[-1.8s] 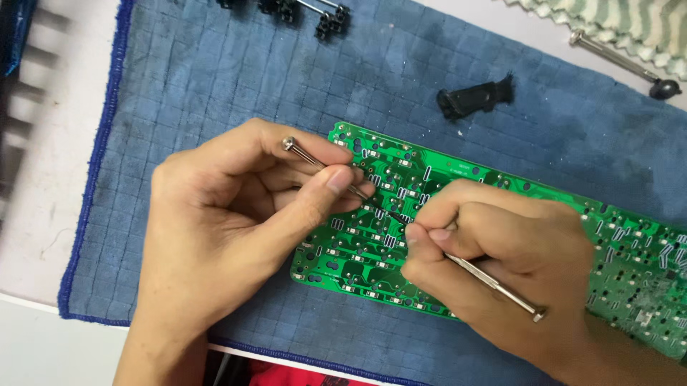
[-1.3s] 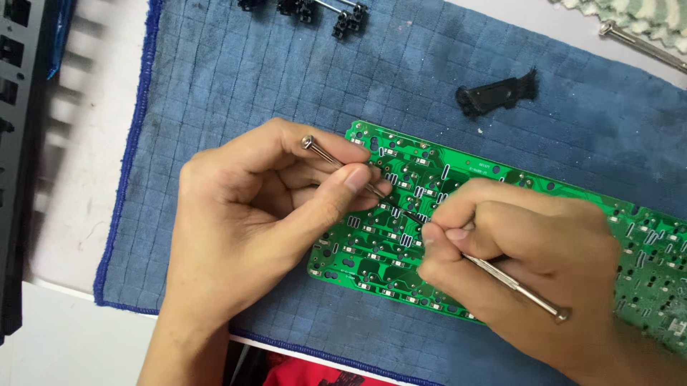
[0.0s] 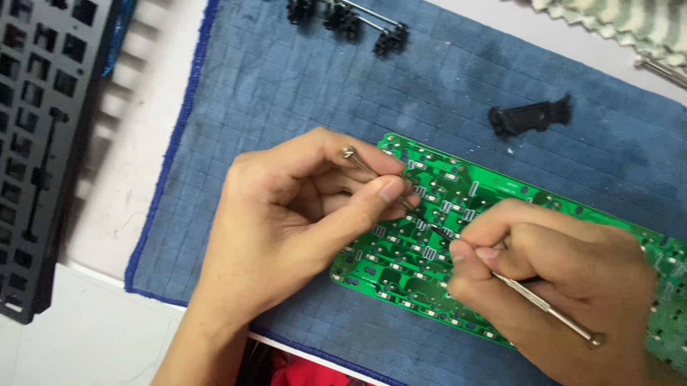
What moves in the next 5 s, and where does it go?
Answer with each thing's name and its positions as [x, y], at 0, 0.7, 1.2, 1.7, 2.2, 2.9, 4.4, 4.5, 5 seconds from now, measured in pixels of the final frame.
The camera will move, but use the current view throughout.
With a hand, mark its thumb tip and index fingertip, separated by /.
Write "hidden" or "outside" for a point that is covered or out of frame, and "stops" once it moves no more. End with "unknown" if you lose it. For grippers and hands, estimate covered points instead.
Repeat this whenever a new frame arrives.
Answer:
larger silver flathead precision screwdriver: [515, 286] [514, 288] [512, 287] [510, 283] [518, 291] [526, 294] [540, 292] [527, 290] [526, 289]
left hand: [395, 194]/[388, 185] [397, 185]/[393, 171] [398, 190]/[393, 175] [400, 189]/[398, 173] [400, 189]/[397, 176] [404, 189]/[398, 175] [400, 193]/[398, 177] [399, 192]/[394, 181] [400, 190]/[398, 176]
right hand: [466, 255]/[529, 288] [466, 258]/[523, 287] [457, 252]/[529, 288] [458, 245]/[532, 277] [466, 251]/[516, 284] [469, 250]/[539, 287] [481, 250]/[547, 289] [470, 246]/[539, 292] [468, 243]/[538, 285]

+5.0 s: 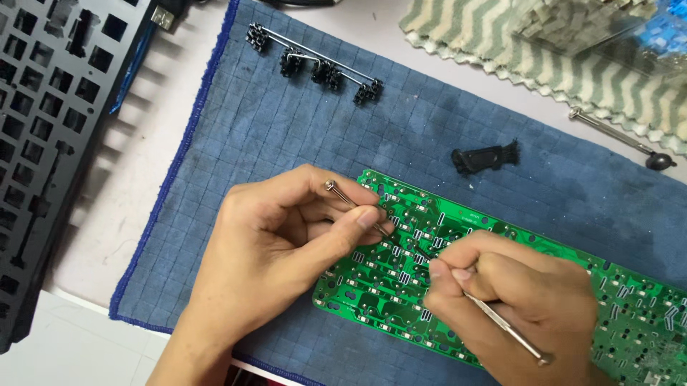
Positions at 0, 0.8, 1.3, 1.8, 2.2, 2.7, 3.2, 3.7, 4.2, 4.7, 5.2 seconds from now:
right hand: [435, 267]/[492, 303] [437, 268]/[490, 310] [435, 266]/[486, 312] [434, 267]/[480, 312] [434, 268]/[485, 314] [434, 264]/[481, 309] [431, 268]/[485, 313] [430, 269]/[489, 307] [436, 265]/[494, 307] [436, 272]/[492, 313] [434, 273]/[475, 312]

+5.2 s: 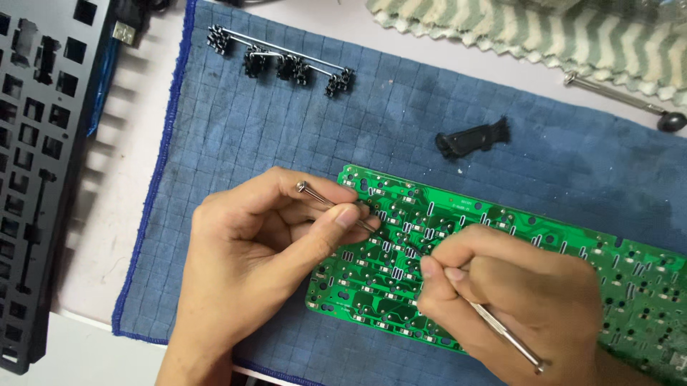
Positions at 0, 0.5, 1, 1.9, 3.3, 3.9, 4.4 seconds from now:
thin silver precision screwdriver: [342, 212] [327, 206] [330, 209] [322, 212] [329, 210] stops
larger silver flathead precision screwdriver: [477, 308] outside [623, 160] [536, 242] outside [526, 283] [494, 288]
small black plastic brush: [472, 138] [472, 138] [489, 162] [456, 214] [490, 138] stops
left hand: [354, 218]/[353, 207] [337, 213]/[341, 199] [337, 213]/[342, 203] [331, 213]/[337, 202] [337, 215]/[346, 199] [342, 219]/[335, 207] [346, 218]/[343, 200]
right hand: [424, 266]/[469, 306] [649, 197]/[567, 181] [496, 186]/[596, 232] [430, 232]/[529, 303] outside [456, 251]/[517, 288] [437, 264]/[498, 279]

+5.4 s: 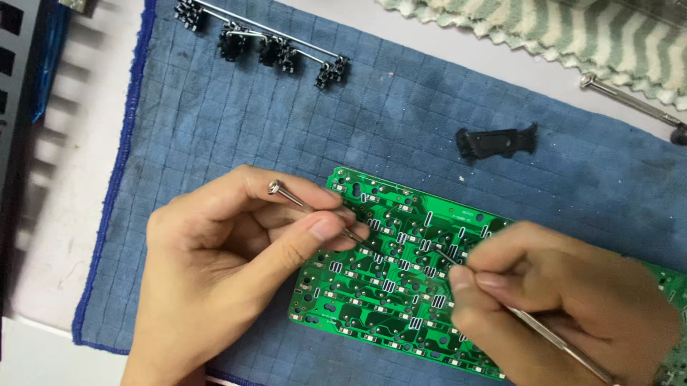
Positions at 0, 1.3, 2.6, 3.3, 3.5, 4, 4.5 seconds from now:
thin silver precision screwdriver: [322, 218] [323, 220] [312, 233] [316, 233] [317, 231] [322, 225] [345, 231]
larger silver flathead precision screwdriver: [523, 316] [527, 328] [499, 339] [486, 339] [487, 339] [489, 334] [500, 329]
left hand: [336, 230]/[334, 207] [337, 231]/[334, 208] [326, 242]/[324, 235] [329, 240]/[329, 236] [328, 240]/[330, 235] [337, 238]/[336, 216] [357, 243]/[356, 227]
right hand: [454, 280]/[501, 325] [455, 282]/[535, 325] [424, 289]/[510, 345] [417, 295]/[492, 340] [414, 295]/[491, 338] [417, 291]/[503, 331] [426, 284]/[498, 328]

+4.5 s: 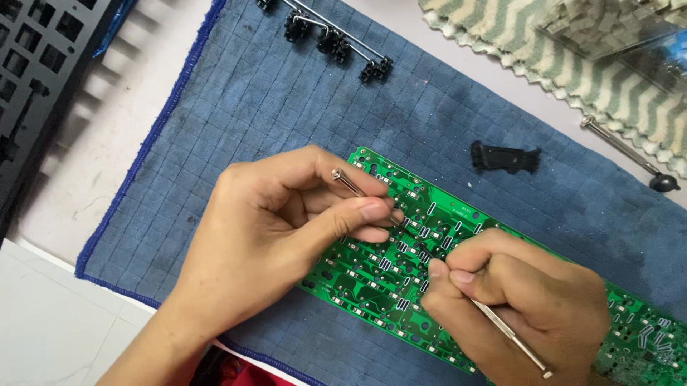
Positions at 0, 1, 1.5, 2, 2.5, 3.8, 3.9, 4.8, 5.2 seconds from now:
larger silver flathead precision screwdriver: [487, 311] [475, 308] [473, 309] [472, 312] [472, 312] [474, 314] [470, 314] [545, 282] [498, 314]
right hand: [426, 269]/[487, 308] [433, 258]/[481, 301] [432, 260]/[463, 308] [430, 264]/[466, 303] [433, 263]/[470, 300] [435, 272]/[468, 293] [438, 264]/[470, 301] [498, 239]/[552, 250] [442, 280]/[477, 307]

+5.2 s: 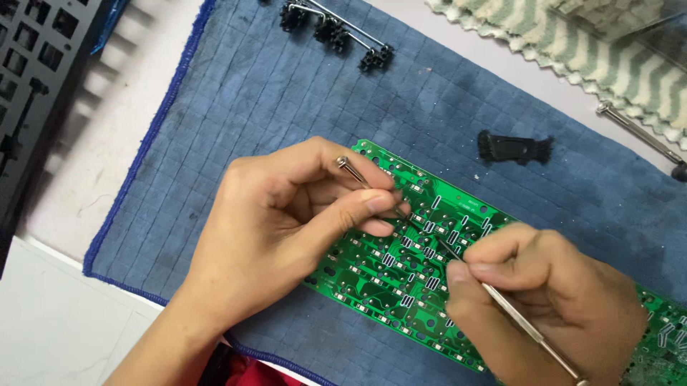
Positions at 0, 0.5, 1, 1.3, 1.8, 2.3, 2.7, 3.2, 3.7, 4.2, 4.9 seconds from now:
thin silver precision screwdriver: [378, 195] [386, 204] stops
larger silver flathead precision screwdriver: [509, 309] [487, 317] [478, 321] [481, 324] [480, 322] [474, 319] [479, 322] [483, 320] [484, 316] [475, 317] [476, 319]
left hand: [387, 204]/[384, 193] [395, 211]/[394, 205] [397, 211]/[394, 203] stops
right hand: [450, 274]/[487, 301] [439, 265]/[487, 308] [447, 271]/[482, 310] [467, 292]/[475, 314] [450, 267]/[477, 295] [437, 264]/[483, 298] [447, 266]/[492, 310] [444, 263]/[498, 315] [438, 264]/[494, 304] [445, 262]/[486, 302] [446, 260]/[482, 310]

